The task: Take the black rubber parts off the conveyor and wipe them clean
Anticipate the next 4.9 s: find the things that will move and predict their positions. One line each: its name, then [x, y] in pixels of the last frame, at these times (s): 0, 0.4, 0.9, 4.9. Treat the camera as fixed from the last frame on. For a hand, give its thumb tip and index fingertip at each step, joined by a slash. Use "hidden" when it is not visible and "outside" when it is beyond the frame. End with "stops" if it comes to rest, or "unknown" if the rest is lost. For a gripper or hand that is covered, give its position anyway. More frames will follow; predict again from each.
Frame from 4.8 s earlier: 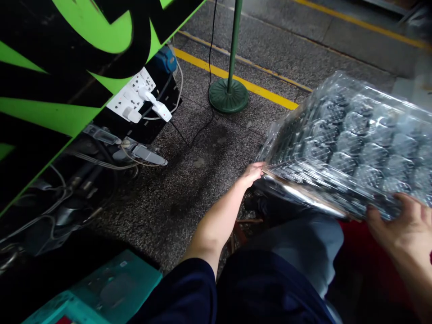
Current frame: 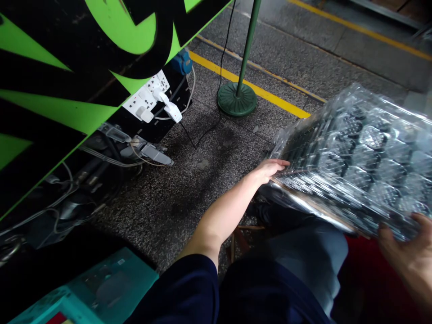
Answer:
plastic-wrapped stack of trays: [358, 162] [358, 161] [358, 162] outside

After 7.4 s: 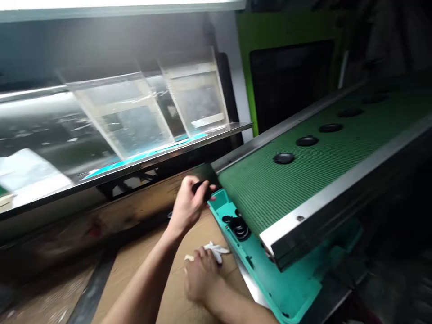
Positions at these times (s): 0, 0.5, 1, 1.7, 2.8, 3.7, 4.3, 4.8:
round black rubber part: [202, 189] [115, 302] [117, 303] [110, 298] [129, 300] [142, 302] [152, 287] [156, 283]
cream half-round sponge pad: [190, 258] [137, 276] [138, 278] [162, 276] [144, 290] [148, 294] [155, 279] [161, 269]
left hand: [209, 188]/[203, 186] [146, 277]/[159, 263] [150, 275]/[159, 266] [146, 282]/[149, 265] [147, 278]/[155, 271] [159, 277]/[169, 266] stops
right hand: [189, 282]/[189, 269] [150, 292]/[148, 281] [156, 286]/[157, 275] [179, 273]/[181, 251] [164, 273]/[172, 261] [170, 273]/[177, 259] [171, 269]/[176, 256] [175, 266]/[177, 255]

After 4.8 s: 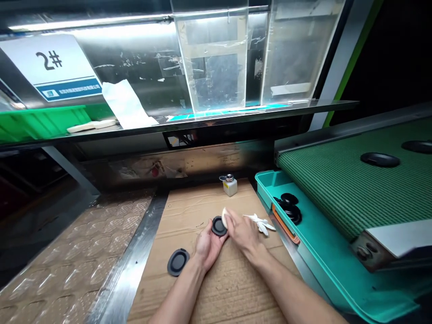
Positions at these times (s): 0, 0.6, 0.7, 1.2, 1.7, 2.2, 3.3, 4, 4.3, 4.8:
round black rubber part: [219, 226] [171, 271] [174, 267] [175, 275] hidden hidden [167, 278] stops
round black rubber part: [379, 159] [379, 159] [379, 159] [379, 159] [379, 159] [273, 175] [223, 226] [213, 221] [204, 222] [210, 222]
round black rubber part: [178, 262] [178, 262] [178, 262] [176, 279] hidden hidden [167, 282] stops
cream half-round sponge pad: [225, 217] [228, 224] [227, 225] [228, 222] hidden hidden [225, 212] [232, 213] [222, 226] [223, 229]
left hand: [214, 220]/[222, 218] [174, 265]/[169, 261] [173, 263]/[171, 258] [185, 279]/[186, 260] [384, 162]/[380, 143] [300, 184]/[283, 162] [215, 217]/[226, 216] [207, 213]/[214, 209] [198, 213]/[210, 211] [200, 215]/[215, 212]

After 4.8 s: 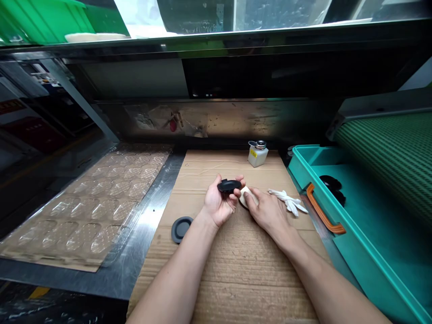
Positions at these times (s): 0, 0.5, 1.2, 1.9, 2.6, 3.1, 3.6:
round black rubber part: [229, 186] [225, 182] [234, 190] [237, 199] [241, 209] [229, 189] [234, 182]
cream half-round sponge pad: [245, 196] [247, 207] [247, 207] [247, 207] [247, 207] [247, 207] [231, 189]
white cloth rag: [289, 202] [274, 185] [259, 145] [242, 191] hidden hidden [289, 207]
left hand: [221, 176]/[239, 176] [216, 169]/[230, 174] [222, 173]/[241, 182] unknown
right hand: [246, 194]/[248, 191] [278, 185]/[274, 183] [260, 149]/[257, 149] [242, 192]/[241, 196] [242, 194]/[240, 196] [258, 192]/[259, 183] [235, 198]/[232, 184]

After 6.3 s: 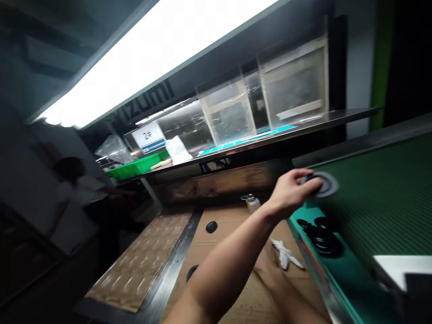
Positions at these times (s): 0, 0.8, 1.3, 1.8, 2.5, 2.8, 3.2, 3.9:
round black rubber part: [322, 184] [224, 237] [225, 242] [225, 236] [230, 239] [229, 236] stops
cream half-round sponge pad: hidden [236, 232] [232, 237] [238, 232] [237, 231] [232, 241] [235, 234] [238, 244]
left hand: [330, 180]/[320, 174] [227, 231]/[235, 230] [229, 231]/[236, 231] [224, 229]/[230, 227] [229, 231]/[236, 229] [228, 231]/[236, 230] [224, 229]/[232, 228] [226, 230]/[235, 229]
right hand: [251, 242]/[250, 243] [234, 244]/[232, 232] [234, 244]/[230, 233] [237, 240]/[235, 226] [235, 245]/[230, 233] [235, 244]/[232, 232] [234, 244]/[232, 232] [236, 242]/[237, 241]

